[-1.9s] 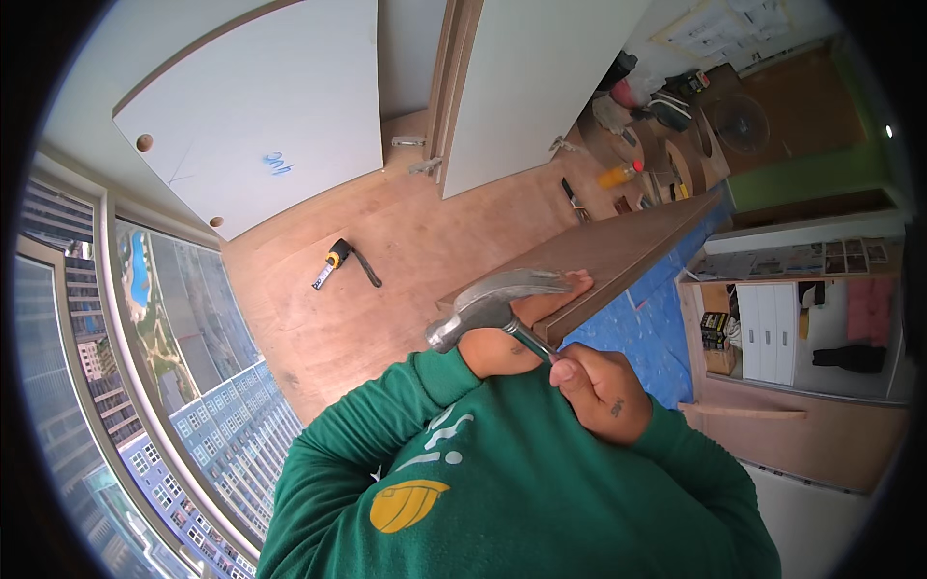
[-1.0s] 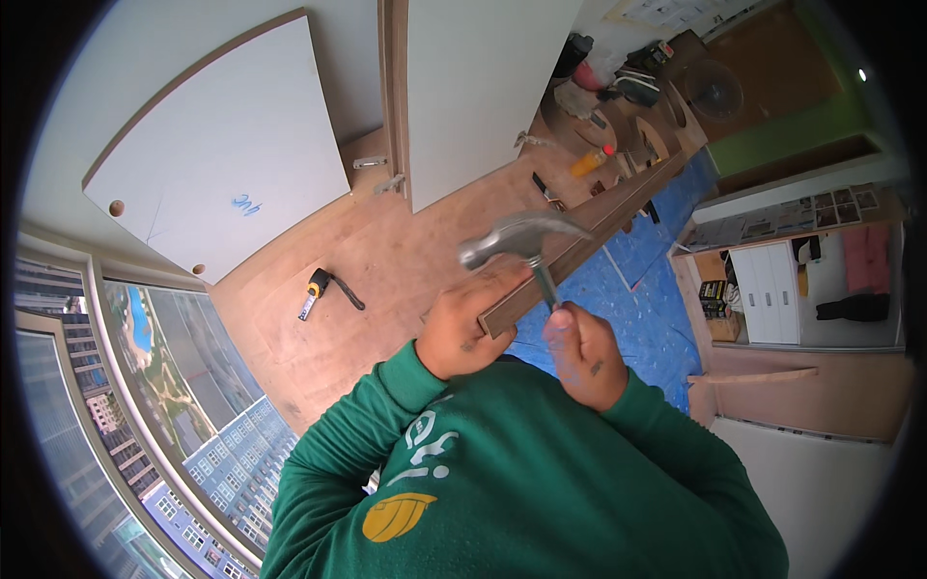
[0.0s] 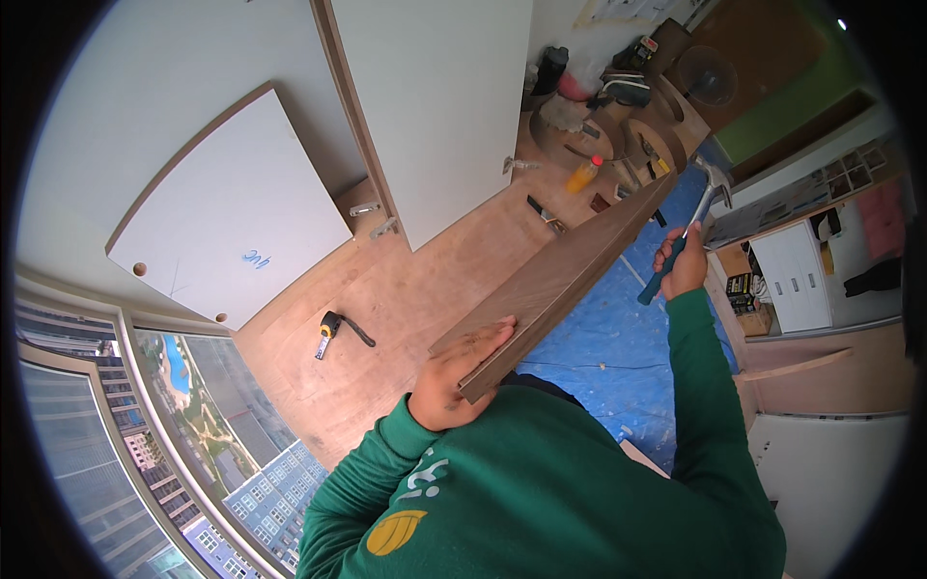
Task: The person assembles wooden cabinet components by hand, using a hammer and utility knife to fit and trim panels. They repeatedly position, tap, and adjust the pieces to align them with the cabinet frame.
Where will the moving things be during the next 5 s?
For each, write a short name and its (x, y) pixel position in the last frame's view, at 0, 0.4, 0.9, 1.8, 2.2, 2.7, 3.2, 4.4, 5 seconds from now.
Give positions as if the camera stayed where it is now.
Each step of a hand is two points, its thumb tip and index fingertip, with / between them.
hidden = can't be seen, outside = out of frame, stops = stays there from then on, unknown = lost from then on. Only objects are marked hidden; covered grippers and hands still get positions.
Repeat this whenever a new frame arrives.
claw hammer with teal handle: (691, 226) (623, 265) (573, 226) (587, 223) stops
brown wood-grain panel: (558, 282) (564, 276) (548, 287) (514, 309) (533, 323) (559, 333) (543, 344) (461, 399) (458, 246)
left hand: (489, 379)/(506, 328) (498, 391)/(446, 330) (491, 403)/(390, 405) (417, 449)/(408, 417) (458, 464)/(439, 420) (484, 491)/(458, 433) (422, 405)/(440, 381) outside (366, 357)/(345, 354)
right hand: (695, 223)/(672, 237) (617, 278)/(619, 284) (575, 242)/(577, 241) (575, 244)/(572, 248) (576, 244)/(569, 245) (572, 250)/(566, 267) (566, 244)/(563, 259) (398, 106)/(354, 131) (526, 101)/(497, 100)

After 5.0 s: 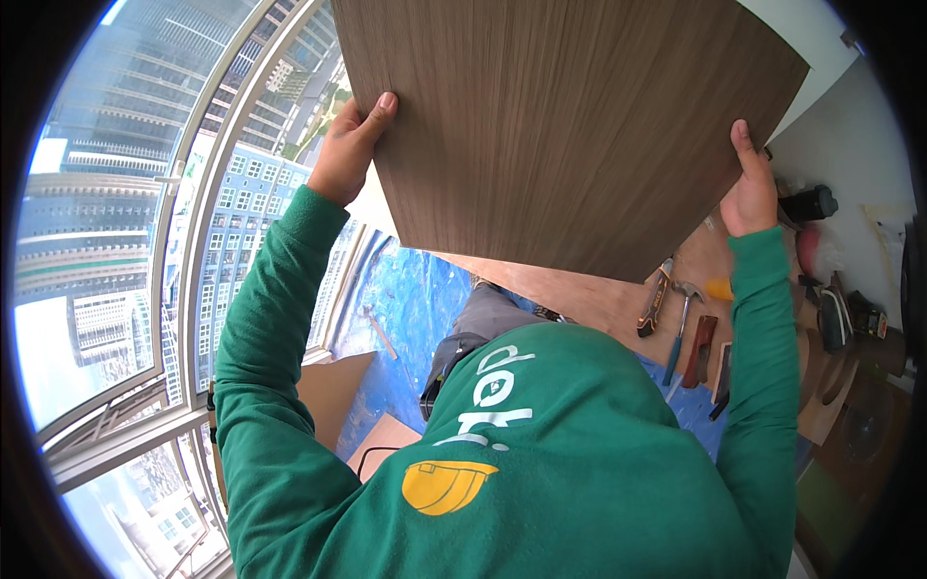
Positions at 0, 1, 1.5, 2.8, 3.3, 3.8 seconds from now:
brown wood-grain panel: (543, 123) (551, 179) (564, 201) (612, 161) (612, 154) (614, 153)
black and orange utility knife: (656, 298) (656, 298) (656, 298) (656, 298) (659, 278) (656, 272)
left hand: (386, 94)/(395, 96) (407, 167)/(406, 150) (520, 364)/(493, 339) (604, 98)/(614, 47) (614, 96)/(617, 47) (621, 96)/(621, 45)
right hand: (741, 120)/(727, 107) (667, 246)/(678, 215) (652, 262)/(656, 229) (623, 327)/(622, 341) (628, 306)/(645, 305) (624, 300)/(647, 297)

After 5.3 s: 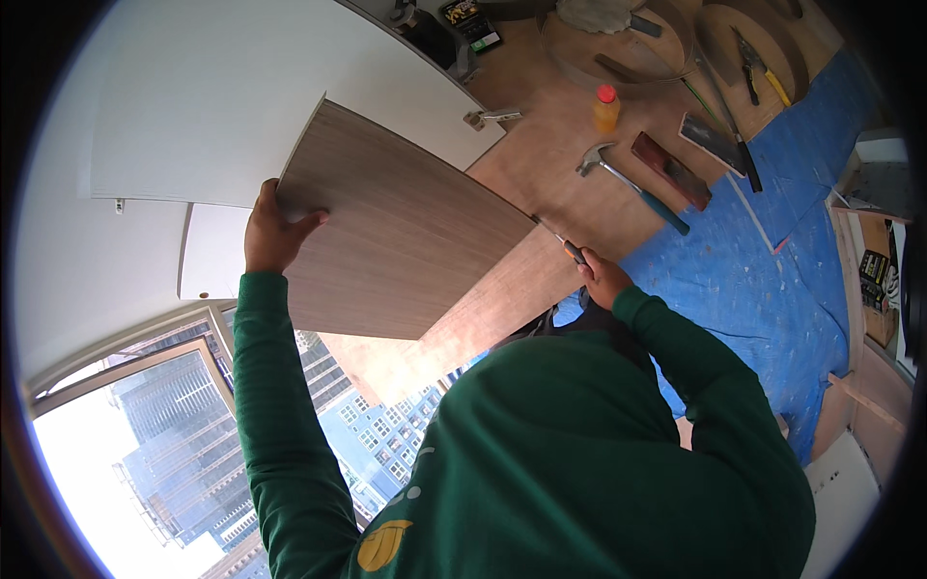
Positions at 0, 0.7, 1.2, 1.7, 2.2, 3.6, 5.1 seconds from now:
right hand: (580, 268)/(582, 257) (576, 265)/(577, 251) (583, 275)/(586, 261) (575, 265)/(575, 251) (585, 275)/(584, 266) (578, 270)/(583, 277) (575, 261)/(588, 274)

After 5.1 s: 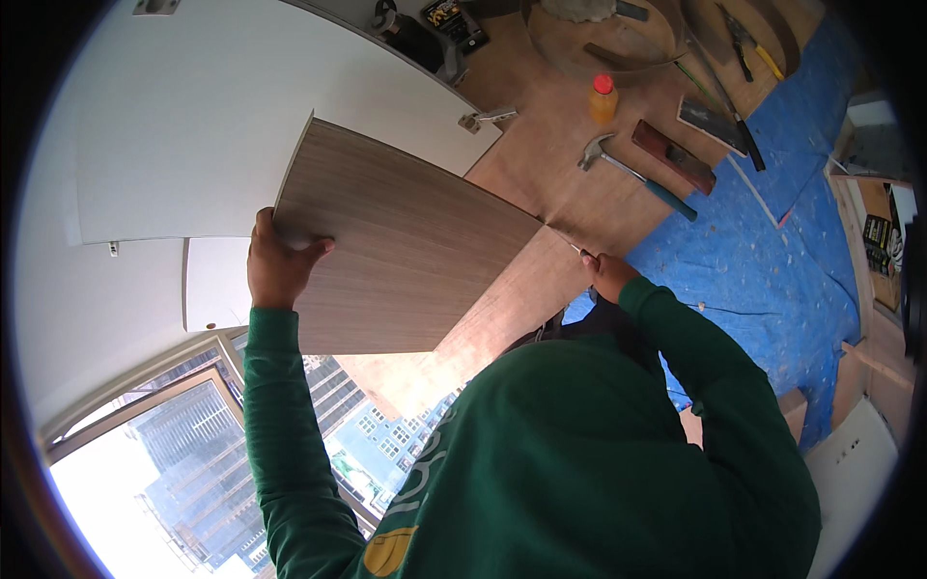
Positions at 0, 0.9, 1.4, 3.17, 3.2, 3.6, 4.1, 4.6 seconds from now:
brown wood-grain panel: (395, 242) (395, 240) (400, 238) (405, 257) (405, 257) (408, 256) (415, 256) (414, 263)
black and orange utility knife: (577, 248) (578, 249) (574, 247) (582, 263) (582, 264) (580, 266) (586, 269) (590, 274)
left hand: (323, 243)/(277, 213) (325, 244)/(278, 214) (331, 243)/(287, 212) (335, 255)/(297, 242) (334, 255)/(296, 244) (341, 262)/(299, 240) (347, 263)/(304, 242) (347, 271)/(304, 248)
right hand: (584, 257)/(598, 268) (582, 257)/(596, 271) (577, 258)/(592, 267) (587, 272)/(598, 284) (586, 273)/(598, 285) (583, 272)/(594, 285) (591, 279)/(600, 281) (595, 282)/(604, 292)

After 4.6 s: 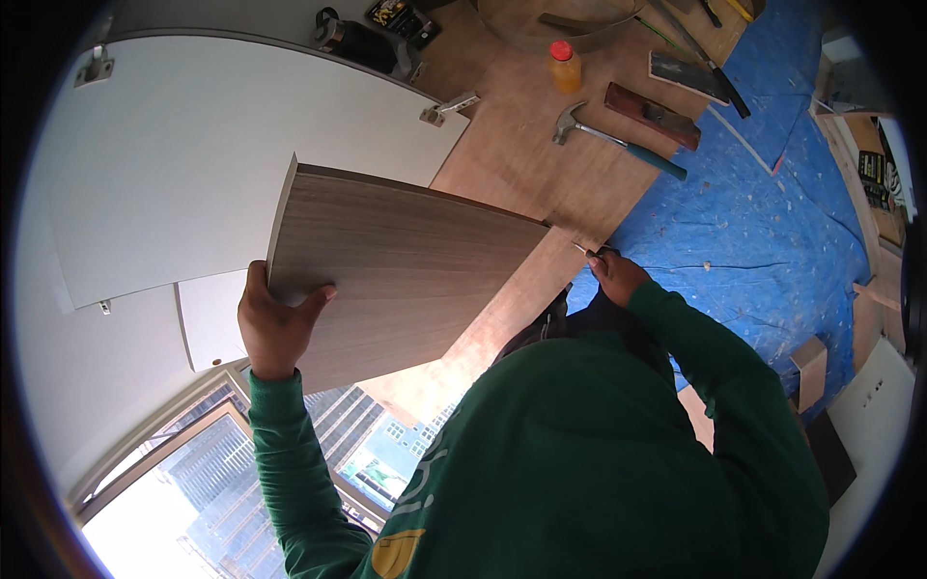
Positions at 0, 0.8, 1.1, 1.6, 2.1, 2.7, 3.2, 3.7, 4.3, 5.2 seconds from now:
brown wood-grain panel: (394, 271) (394, 266) (392, 267) (406, 277) (412, 286) (448, 223) (427, 212) (421, 201) (432, 215) (428, 216)
black and orange utility knife: (585, 250) (587, 250) (580, 251) (587, 251) (586, 255) (587, 262) (587, 267) (588, 269) (593, 271) (600, 258)
left hand: (328, 291)/(281, 275) (329, 287)/(281, 274) (329, 288)/(280, 273) (319, 302)/(287, 291) (252, 355)/(314, 307) (299, 284)/(363, 266) (272, 188)/(297, 223) (272, 158)/(286, 189) (276, 188)/(287, 214) (281, 194)/(299, 247)
right hand: (591, 258)/(603, 267) (594, 260)/(605, 271) (583, 256)/(595, 267) (591, 261)/(603, 267) (593, 267)/(603, 269) (595, 275)/(604, 280) (597, 280)/(605, 289) (597, 282)/(606, 290) (599, 279)/(609, 290) (604, 265)/(616, 280)

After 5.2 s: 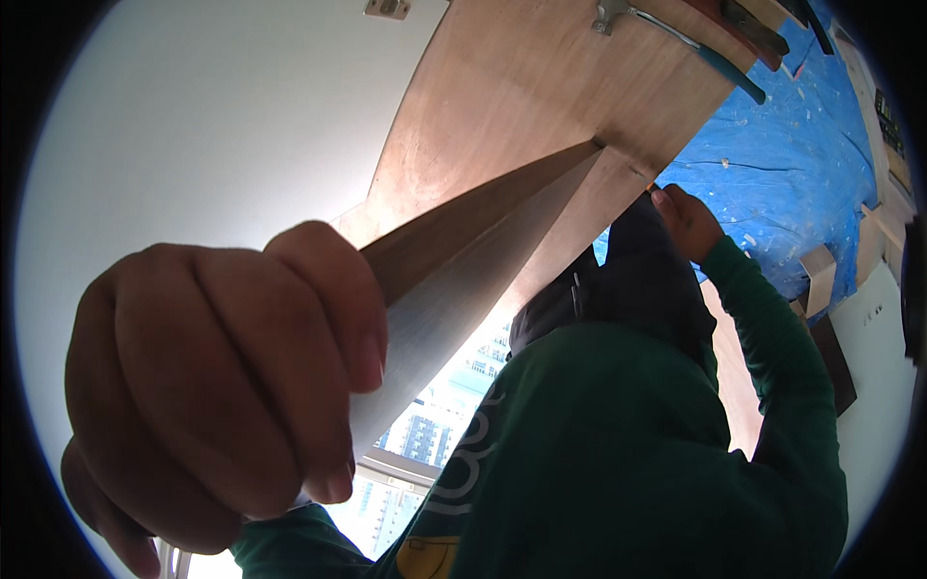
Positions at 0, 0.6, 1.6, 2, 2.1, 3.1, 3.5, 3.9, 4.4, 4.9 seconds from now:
brown wood-grain panel: (456, 275) (456, 371) (469, 281) (443, 269) (441, 262) (441, 247) (440, 248) (440, 247) (446, 247) (460, 247)
black and orange utility knife: (646, 181) (652, 163) (648, 164) (652, 164) (653, 165) (653, 167) (653, 166) (675, 179) (652, 167) (651, 166)
left hand: (130, 553)/(227, 521) outside/(261, 562) (134, 539)/(238, 530) (103, 433)/(184, 450) (104, 425)/(183, 443) (84, 395)/(191, 452) (99, 420)/(197, 451) (98, 411)/(192, 442) (95, 422)/(201, 453) (114, 448)/(218, 436)
right hand: (656, 194)/(665, 208) (660, 173)/(670, 184) (665, 177)/(668, 176) (668, 175)/(683, 186) (668, 175)/(684, 189) (674, 182)/(691, 197) (669, 178)/(686, 189) (693, 189)/(710, 207) (669, 178)/(688, 190) (667, 176)/(684, 185)

